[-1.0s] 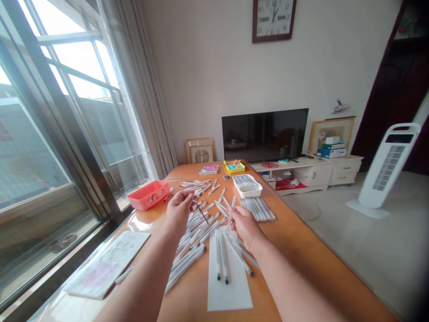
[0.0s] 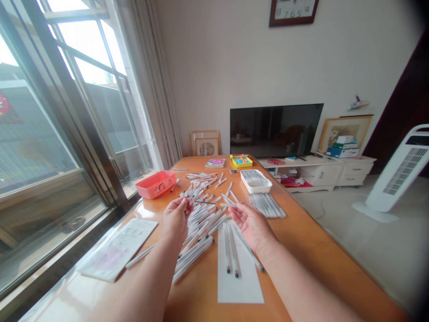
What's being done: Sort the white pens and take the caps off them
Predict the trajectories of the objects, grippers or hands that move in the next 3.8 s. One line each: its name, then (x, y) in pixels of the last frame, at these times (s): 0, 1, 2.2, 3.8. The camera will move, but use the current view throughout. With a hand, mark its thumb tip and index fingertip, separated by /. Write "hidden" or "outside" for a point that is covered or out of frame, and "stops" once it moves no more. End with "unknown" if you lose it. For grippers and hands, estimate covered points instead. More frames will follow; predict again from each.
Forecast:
white pen barrel: (231, 203) (224, 208) (217, 219) (221, 207)
thin black ink refill: (204, 203) (216, 208) hidden hidden
left hand: (190, 198)/(186, 200) (216, 207)/(215, 205) (208, 207)/(208, 201) (177, 206)/(180, 203)
right hand: (238, 204)/(239, 204) (231, 206)/(231, 206) (221, 226)/(219, 230) (227, 217)/(224, 216)

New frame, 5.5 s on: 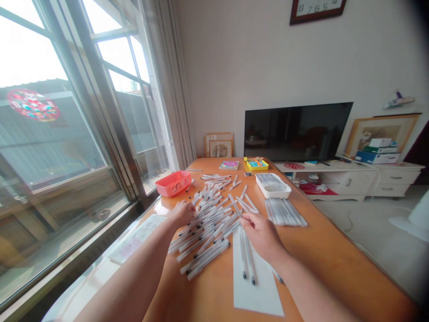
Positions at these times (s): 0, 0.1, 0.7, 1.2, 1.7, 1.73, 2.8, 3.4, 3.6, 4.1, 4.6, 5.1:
white pen barrel: (237, 208) (236, 208) (236, 209) (226, 217) (224, 220) (224, 220) (223, 220) (224, 219) stops
left hand: (193, 215)/(195, 214) (192, 215)/(195, 214) (197, 203)/(196, 200) (206, 202)/(203, 200) (209, 205)/(207, 205) (209, 205)/(207, 205) (210, 207)/(208, 208) (210, 207)/(207, 209) (210, 207)/(207, 208) (206, 206)/(203, 207) (204, 206)/(204, 203) (207, 207)/(205, 207)
right hand: (244, 220)/(240, 220) (244, 220)/(240, 219) (243, 220)/(239, 223) (237, 228)/(232, 230) (237, 231)/(231, 231) (237, 231)/(231, 231) (238, 230)/(232, 230) (238, 230)/(232, 227) (238, 229)/(233, 227) (237, 230)/(232, 231) (236, 227)/(232, 229) (237, 225)/(235, 232)

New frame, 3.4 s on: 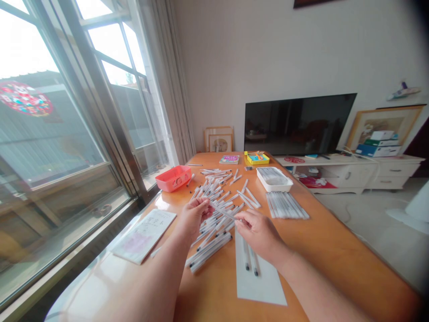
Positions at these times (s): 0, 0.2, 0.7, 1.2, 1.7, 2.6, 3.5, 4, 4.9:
white pen barrel: (226, 213) (227, 213) (226, 213) (227, 211) (229, 212) (252, 202) (254, 206) (254, 203) (251, 204)
left hand: (212, 201)/(209, 203) (211, 201)/(209, 201) (208, 200)/(205, 201) (206, 200)/(205, 197) (208, 201)/(207, 201) (235, 222)/(236, 220) (243, 221)/(244, 225) stops
right hand: (240, 223)/(234, 220) (240, 222)/(235, 220) (239, 223)/(234, 224) (238, 220)/(235, 223) (239, 218)/(237, 225) (250, 205)/(250, 208) (250, 204)/(249, 214) (248, 205)/(250, 216) (243, 211)/(246, 220)

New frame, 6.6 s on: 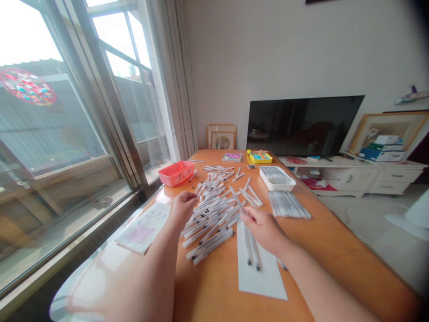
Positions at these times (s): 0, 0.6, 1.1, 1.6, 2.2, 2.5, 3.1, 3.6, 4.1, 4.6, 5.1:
white pen barrel: (237, 200) (237, 200) (238, 200) (238, 200) (229, 210) (229, 211) (230, 212) (229, 211) (229, 209) (229, 205) (231, 207)
left hand: (198, 199)/(198, 198) (210, 212)/(214, 211) (208, 214)/(212, 213) (209, 207)/(211, 208) (213, 197)/(213, 200) (214, 198)/(214, 201) (216, 199)/(216, 202) (217, 198)/(216, 202) (216, 197)/(217, 200) (214, 196)/(214, 197) (214, 197)/(211, 189)
right hand: (244, 216)/(241, 215) (244, 216)/(240, 214) (245, 215)/(241, 215) (246, 215)/(242, 218) (243, 221)/(235, 215) (243, 222)/(234, 218) (242, 222)/(234, 219) (242, 222)/(234, 219) (242, 219)/(234, 213) (243, 215)/(244, 217) (245, 211)/(249, 224)

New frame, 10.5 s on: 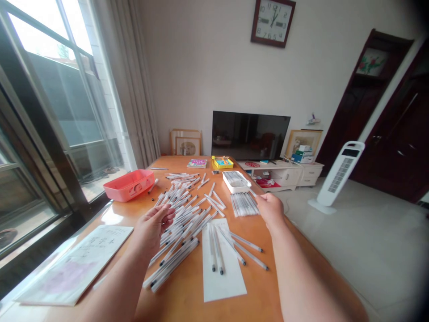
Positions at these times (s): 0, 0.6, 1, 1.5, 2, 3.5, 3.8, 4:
white pen barrel: (253, 193) (253, 203) (252, 204) (252, 204) hidden hidden hidden hidden
left hand: (172, 206)/(171, 206) (170, 207)/(170, 207) (169, 206)/(169, 207) (153, 204)/(152, 205) (135, 206)/(133, 208) (178, 227)/(179, 222) (176, 228)/(178, 223) (174, 227)/(177, 223)
right hand: (255, 196)/(256, 201) (257, 203)/(258, 207) (257, 205)/(257, 211) (254, 200)/(253, 204) (230, 207)/(232, 214) (225, 207)/(227, 214) stops

